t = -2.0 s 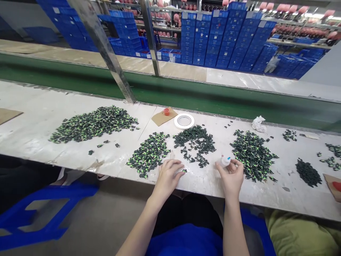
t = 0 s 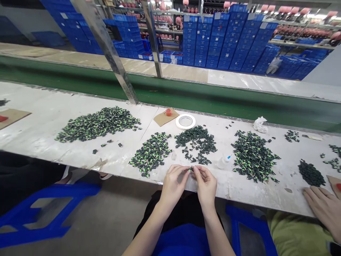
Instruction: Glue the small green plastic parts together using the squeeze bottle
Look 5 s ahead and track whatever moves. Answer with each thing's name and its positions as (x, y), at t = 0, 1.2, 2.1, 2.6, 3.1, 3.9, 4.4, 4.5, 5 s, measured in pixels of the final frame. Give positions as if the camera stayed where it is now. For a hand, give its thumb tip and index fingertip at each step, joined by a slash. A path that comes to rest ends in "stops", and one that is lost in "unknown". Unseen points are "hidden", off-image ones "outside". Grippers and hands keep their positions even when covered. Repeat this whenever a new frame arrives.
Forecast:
clear squeeze glue bottle with blue tip: (225, 161) (225, 161) (225, 161) (222, 168) (214, 170) (210, 170) (210, 170) (210, 170) (223, 166)
small black and lime plastic part: (191, 169) (192, 176) hidden hidden hidden hidden hidden hidden hidden
small black and lime plastic part: hidden hidden hidden (186, 163) (192, 172) stops
left hand: (188, 171)/(191, 169) (191, 176)/(194, 175) (169, 152)/(171, 152) (181, 163)/(185, 164) (189, 173)/(191, 168) stops
right hand: (194, 168)/(194, 168) (192, 177)/(197, 171) (231, 165)/(237, 161) (214, 171)/(222, 169) (213, 166)/(213, 172) (209, 165)/(208, 171) (209, 166)/(208, 171) (209, 165)/(208, 171) (219, 166)/(223, 166)

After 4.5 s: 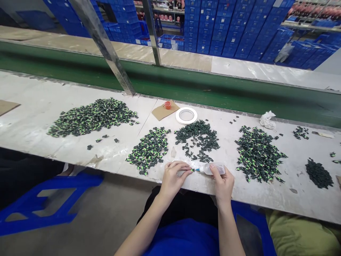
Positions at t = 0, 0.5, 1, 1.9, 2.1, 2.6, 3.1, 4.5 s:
clear squeeze glue bottle with blue tip: (213, 169) (226, 165) (223, 155) (226, 156) stops
small dark green plastic piece: hidden hidden hidden (197, 171) (204, 169) (196, 170) (198, 169) hidden
left hand: (191, 170)/(191, 169) (191, 171)/(191, 168) (186, 154)/(188, 155) (196, 172)/(195, 170) (193, 173)/(194, 167) (192, 170)/(196, 170) (196, 172)/(196, 170) (164, 150)/(168, 153)
right hand: (211, 164)/(210, 169) (222, 165)/(226, 165) (215, 157)/(230, 152) (198, 173)/(197, 171) (205, 169)/(204, 168) (198, 170)/(195, 169) (199, 174)/(196, 173) (232, 164)/(241, 159)

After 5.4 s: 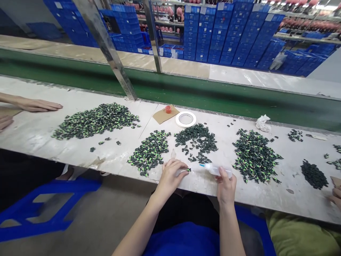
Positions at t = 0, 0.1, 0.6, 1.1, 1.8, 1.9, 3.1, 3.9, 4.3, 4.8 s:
clear squeeze glue bottle with blue tip: (217, 170) (213, 169) (209, 170) (208, 169) (209, 169) (210, 169) (228, 159) stops
small black and lime plastic part: (189, 170) (190, 169) (190, 169) (190, 169) (190, 168) (190, 168) hidden (192, 170) (195, 171) (199, 176)
small dark green plastic piece: hidden hidden hidden hidden hidden hidden (197, 161) (194, 168) (196, 170) (200, 176)
left hand: (186, 172)/(187, 170) (186, 170)/(187, 168) (187, 170)/(188, 168) (187, 170)/(188, 168) (187, 170)/(188, 168) (187, 170)/(188, 168) (193, 161)/(197, 163) (189, 170)/(193, 169) (194, 173)/(195, 170) (196, 179)/(198, 177)
right hand: (219, 167)/(216, 172) (214, 165)/(212, 172) (209, 164)/(207, 172) (208, 165)/(207, 173) (208, 164)/(208, 173) (210, 165)/(209, 173) (199, 165)/(197, 164) (194, 169)/(194, 171) (197, 174)/(197, 173) (200, 179)/(202, 175)

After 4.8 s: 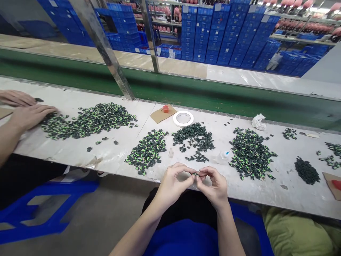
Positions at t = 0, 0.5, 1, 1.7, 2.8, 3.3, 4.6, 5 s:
clear squeeze glue bottle with blue tip: (224, 156) (224, 156) (223, 158) (216, 167) (208, 165) (208, 165) (226, 155) (226, 155)
left hand: (193, 176)/(196, 174) (172, 157)/(175, 153) (168, 153)/(174, 154) (186, 170)/(189, 167) (187, 169)/(188, 166) (187, 169)/(188, 166) (184, 154)/(188, 156) (187, 169)/(190, 164)
right hand: (197, 176)/(199, 172) (234, 167)/(233, 166) (218, 160)/(225, 158) (215, 163)/(211, 165) (206, 160)/(205, 165) (206, 160)/(204, 163) (201, 166)/(206, 160) (197, 165)/(194, 164)

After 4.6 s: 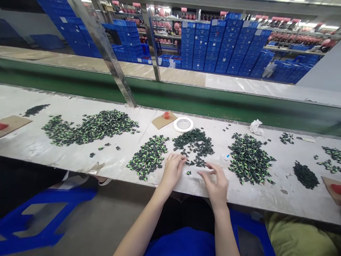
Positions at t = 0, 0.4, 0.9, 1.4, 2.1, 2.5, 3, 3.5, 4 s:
clear squeeze glue bottle with blue tip: (225, 160) (225, 160) (225, 160) (225, 160) (225, 160) (225, 160) (229, 164) (220, 170) (205, 172)
small black and lime plastic part: (189, 173) (189, 173) (191, 174) (193, 176) (199, 182) hidden hidden hidden hidden
small dark green plastic piece: hidden (195, 170) (193, 172) (194, 175) (200, 181) hidden hidden hidden hidden
left hand: (184, 160)/(188, 162) (188, 174)/(190, 170) (187, 173)/(191, 172) (191, 177)/(194, 176) (195, 182)/(199, 174) (161, 157)/(165, 157) (166, 159)/(168, 162) (189, 175)/(188, 175) (185, 174)/(185, 169)
right hand: (201, 171)/(206, 165) (197, 170)/(195, 169) (193, 174)/(192, 174) (196, 178)/(194, 179) (202, 184)/(201, 181) (235, 164)/(243, 163) (220, 162)/(229, 162) (218, 168)/(219, 173) (204, 168)/(204, 175)

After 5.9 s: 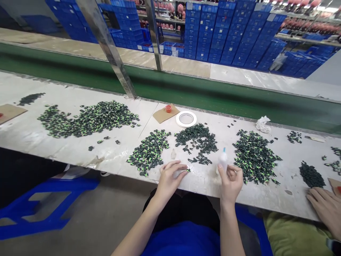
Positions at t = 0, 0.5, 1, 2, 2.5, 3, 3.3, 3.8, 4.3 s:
clear squeeze glue bottle with blue tip: (223, 162) (224, 158) (224, 158) (224, 158) (224, 158) (224, 158) (224, 158) (226, 161) (229, 170)
small black and lime plastic part: (189, 170) (188, 171) (188, 170) (195, 175) (199, 180) (205, 183) hidden hidden hidden
small dark green plastic piece: hidden hidden (193, 168) (196, 174) (200, 179) (206, 183) hidden hidden hidden
left hand: (185, 171)/(187, 169) (186, 160)/(189, 163) (187, 171)/(189, 167) (193, 176)/(196, 168) (195, 180)/(197, 170) (202, 183)/(203, 174) (163, 165)/(167, 164) (163, 161)/(169, 162) (189, 172)/(191, 166)
right hand: (220, 165)/(228, 168) (218, 161)/(238, 162) (194, 168)/(191, 168) (197, 178)/(199, 165) (199, 182)/(202, 171) (208, 185)/(206, 177) (252, 169)/(254, 167) (218, 162)/(225, 159) (228, 170)/(226, 169)

